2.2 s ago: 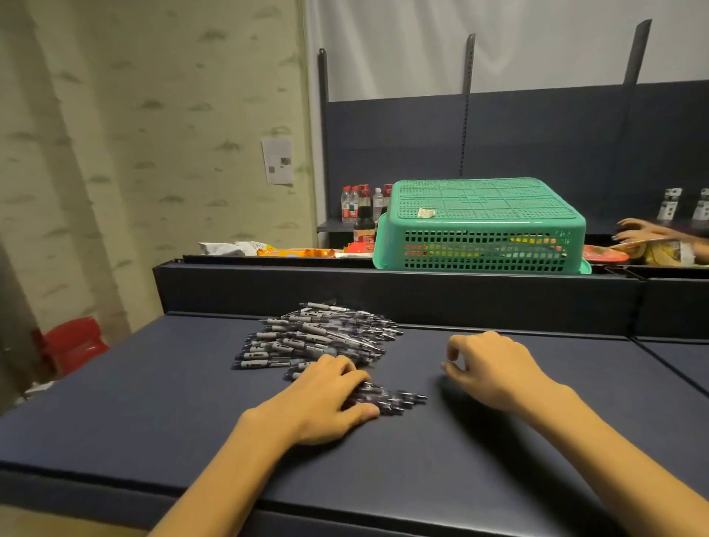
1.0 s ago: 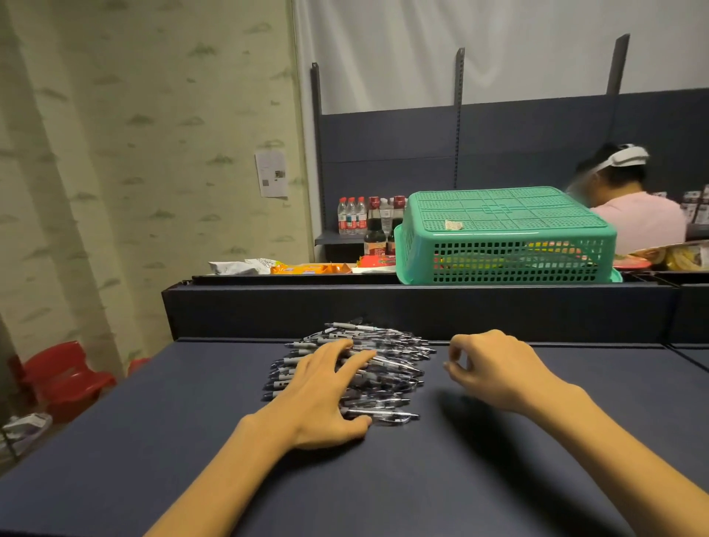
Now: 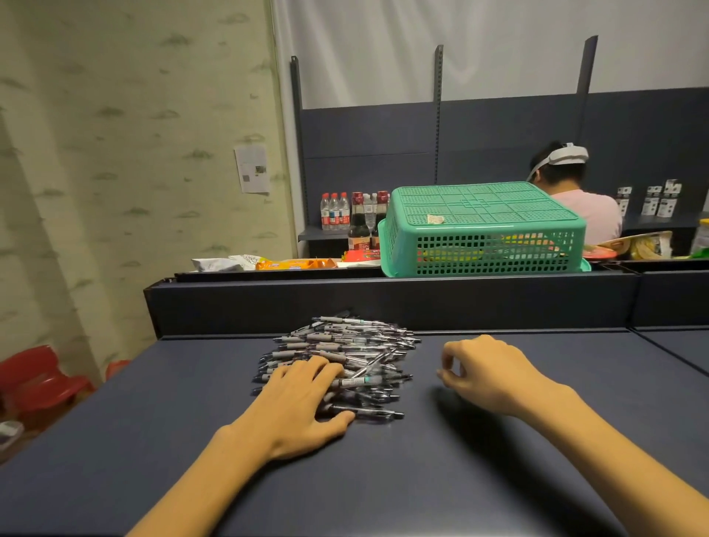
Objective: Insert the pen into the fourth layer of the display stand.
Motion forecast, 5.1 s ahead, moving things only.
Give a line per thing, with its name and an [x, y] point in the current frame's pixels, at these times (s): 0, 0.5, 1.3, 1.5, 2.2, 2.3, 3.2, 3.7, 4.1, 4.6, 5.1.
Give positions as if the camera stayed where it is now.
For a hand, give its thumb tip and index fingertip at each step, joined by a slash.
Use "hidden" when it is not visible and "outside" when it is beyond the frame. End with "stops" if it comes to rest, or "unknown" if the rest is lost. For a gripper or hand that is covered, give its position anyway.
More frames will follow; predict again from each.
bunch of black gel pens: [346, 396] [354, 412] [348, 424] [345, 429] [352, 422] [353, 418] [365, 405] [373, 417] [434, 408] outside outside
left hand: [355, 410]/[350, 366] [367, 418]/[367, 361] [308, 402]/[322, 379] [304, 417]/[320, 380] [361, 442]/[351, 379] [364, 446]/[351, 383] [353, 427]/[363, 395] [357, 413]/[361, 390] [409, 420]/[415, 382] [701, 400]/[682, 356] outside
right hand: [432, 363]/[440, 357] [434, 374]/[442, 369] [437, 376]/[446, 373] [435, 382]/[444, 376] [448, 378]/[456, 372] [452, 376]/[459, 369] [455, 385]/[464, 380] [502, 405]/[512, 398] [610, 420]/[616, 414] outside outside

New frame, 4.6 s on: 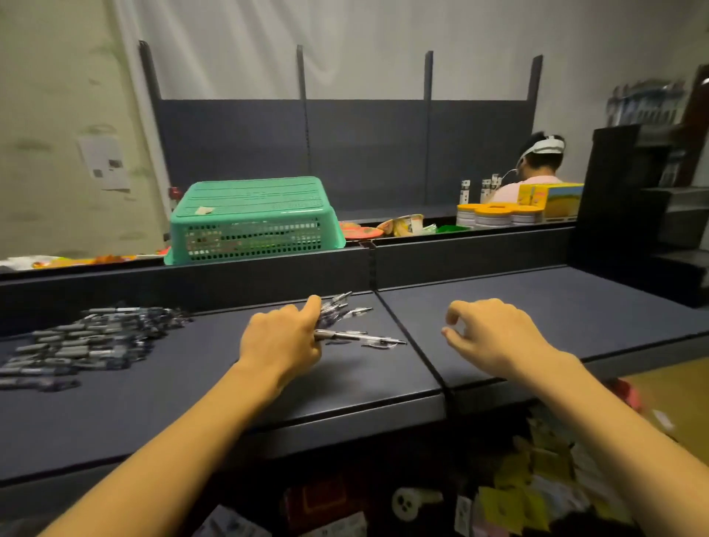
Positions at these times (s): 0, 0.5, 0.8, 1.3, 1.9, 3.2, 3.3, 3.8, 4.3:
bunch of black gel pens: [327, 323] [518, 288] [591, 269] [654, 256] [667, 214] [647, 160] stops
black gel pen: hidden [554, 298] [629, 278] [699, 260] outside outside stops
left hand: [317, 328]/[315, 299] [512, 290]/[506, 276] [583, 276]/[577, 267] [646, 268]/[641, 255] [670, 221]/[659, 209] [661, 169]/[640, 159] stops
right hand: [439, 318]/[447, 312] [609, 300]/[612, 295] [683, 281]/[679, 277] outside outside [694, 136]/[691, 131] [697, 135]/[694, 132] [695, 140]/outside [690, 143]/[700, 117]

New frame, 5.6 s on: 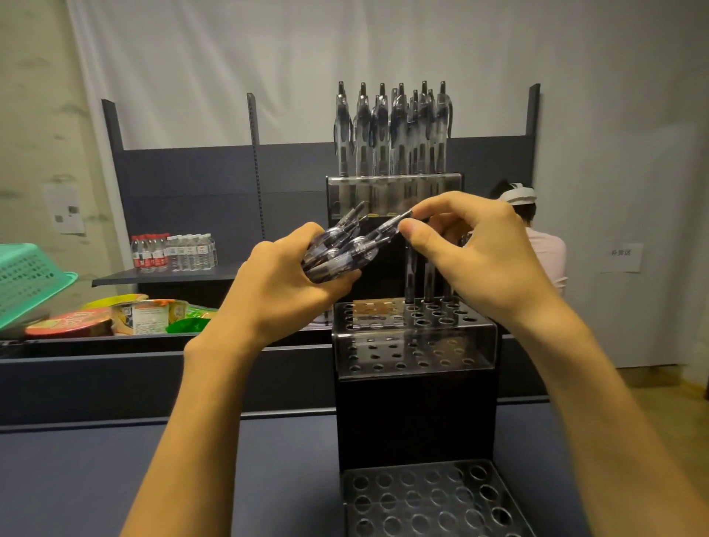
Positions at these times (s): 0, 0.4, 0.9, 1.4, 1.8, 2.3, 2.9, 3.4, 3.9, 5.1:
black gel pen: [374, 236] [386, 241] [431, 225] [421, 245] [403, 245] [385, 259] [382, 274] [382, 282] stops
black gel pen: hidden hidden hidden hidden hidden hidden hidden [346, 256] [352, 260] [381, 247]
left hand: [358, 276]/[338, 250] [373, 282]/[356, 256] [348, 294]/[343, 271] [341, 284]/[334, 264] [341, 284]/[333, 263] [342, 283]/[332, 262] [344, 283]/[335, 262] [342, 282]/[333, 257] [353, 284]/[343, 262] [351, 274]/[335, 257]
right hand: [402, 220]/[402, 214] [414, 211]/[408, 214] [492, 170]/[485, 175] [449, 187]/[458, 171] [415, 210]/[424, 167] [389, 233]/[385, 183] [390, 237]/[380, 201] [371, 246]/[362, 236] [379, 230]/[372, 232] [384, 205]/[396, 175]

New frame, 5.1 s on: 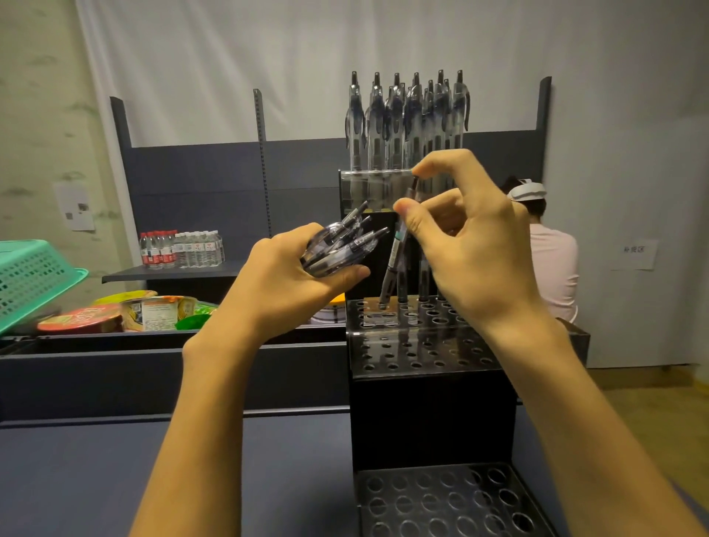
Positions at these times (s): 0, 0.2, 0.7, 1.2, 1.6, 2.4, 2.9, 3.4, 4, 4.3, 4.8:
bunch of black gel pens: [335, 247] [331, 247] [331, 246] [332, 248] [336, 246] [301, 317] [295, 329] [296, 336] [296, 335] [292, 338] [298, 341]
black gel pen: [398, 242] [384, 255] [381, 267] [379, 277] stops
black gel pen: hidden hidden hidden [355, 238] [357, 234] [366, 244] [345, 242] [337, 261] [317, 270] stops
black gel pen: hidden hidden hidden hidden hidden hidden hidden hidden hidden [277, 356] [347, 286]
left hand: [365, 270]/[348, 253] [362, 268]/[345, 250] [359, 269]/[346, 251] [371, 275]/[363, 242] [378, 268]/[362, 246] [323, 336]/[297, 312] [318, 342]/[291, 323] [318, 348]/[289, 332] [320, 342]/[291, 328] [324, 343]/[296, 323] [314, 345]/[298, 348]
right hand: [400, 199]/[413, 168] [373, 217]/[380, 188] [379, 229]/[376, 192] [366, 243]/[365, 236] [370, 234]/[371, 234] [399, 172]/[398, 164] [381, 164]/[384, 153] [352, 205]/[356, 182] [320, 279]/[325, 279] [312, 320]/[316, 313] [417, 197]/[415, 202]

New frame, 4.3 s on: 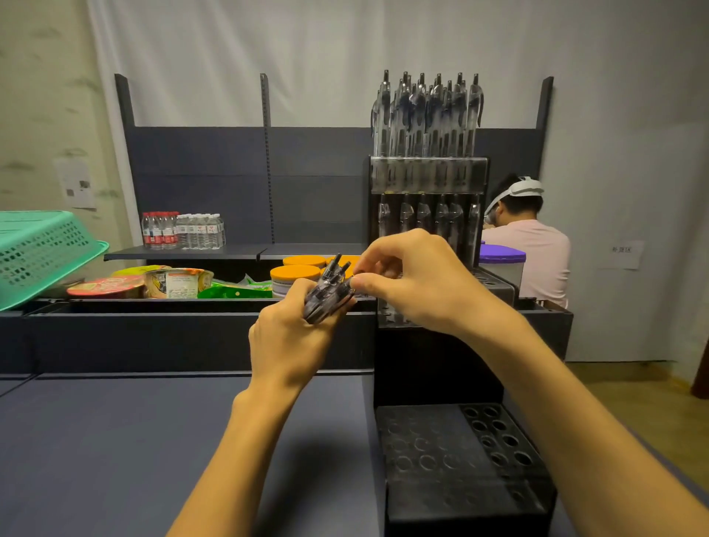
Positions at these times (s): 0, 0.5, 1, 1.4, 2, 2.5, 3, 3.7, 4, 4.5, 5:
bunch of black gel pens: [325, 297] [327, 301] [330, 306] [332, 306] [333, 306] [331, 303] [331, 307] [336, 309] stops
black gel pen: [342, 288] [397, 238] [420, 213] [398, 224] [391, 237] [393, 234] stops
black gel pen: hidden hidden hidden hidden hidden hidden [357, 282] [445, 214] [433, 222] [408, 233] [405, 239]
left hand: [353, 300]/[327, 285] [341, 305]/[326, 307] [344, 309]/[330, 312] [345, 310]/[331, 311] [347, 310]/[332, 312] [348, 305]/[333, 305] [355, 305]/[341, 300] [359, 309]/[345, 305] [357, 310]/[343, 309] [357, 308]/[341, 307] [362, 304]/[344, 300]
right hand: [347, 278]/[349, 274] [440, 180]/[438, 184] [451, 141]/[449, 138] [399, 170]/[397, 165] [385, 195]/[376, 179] [360, 231]/[361, 224] [353, 259]/[350, 266] [498, 140]/[491, 149] [453, 148]/[448, 155] [399, 175]/[402, 174] [392, 209]/[400, 197]

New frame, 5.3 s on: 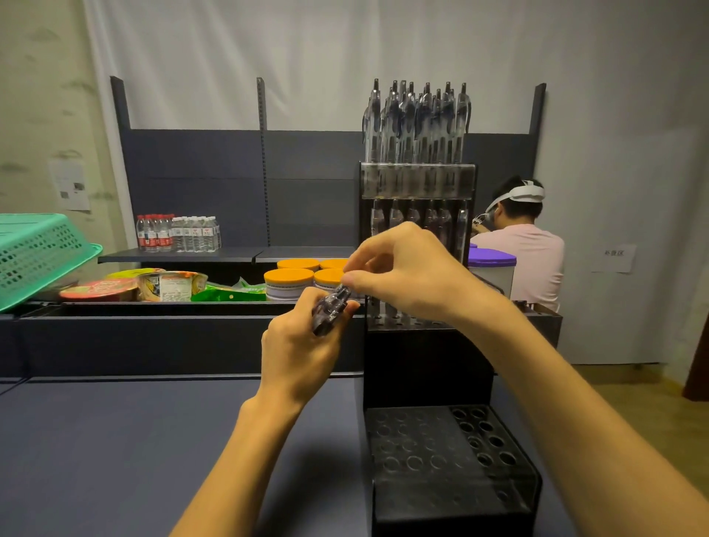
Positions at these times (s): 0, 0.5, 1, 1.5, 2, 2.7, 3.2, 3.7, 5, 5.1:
bunch of black gel pens: [327, 312] [328, 313] [326, 315] [327, 315] [329, 315] [330, 315] [325, 311] [325, 314] [361, 245] [362, 243]
black gel pen: [338, 299] [344, 291] [425, 233] [441, 220] [429, 223] [412, 241] [414, 219] stops
black gel pen: hidden hidden hidden hidden hidden hidden hidden [334, 301] [446, 213] [442, 224]
left hand: [354, 309]/[336, 302] [357, 306]/[344, 293] [352, 305]/[338, 307] [353, 306]/[338, 309] [354, 307]/[338, 306] [355, 306]/[340, 307] [351, 300]/[337, 303] [349, 305]/[341, 290] [383, 240]/[356, 261] [383, 238]/[359, 260]
right hand: [339, 277]/[338, 273] [351, 259]/[350, 265] [489, 174]/[477, 183] [479, 149]/[470, 157] [449, 149]/[442, 154] [406, 189]/[407, 198] [351, 258]/[356, 260] [328, 299]/[326, 292] [456, 158]/[457, 158] [441, 162]/[457, 163]

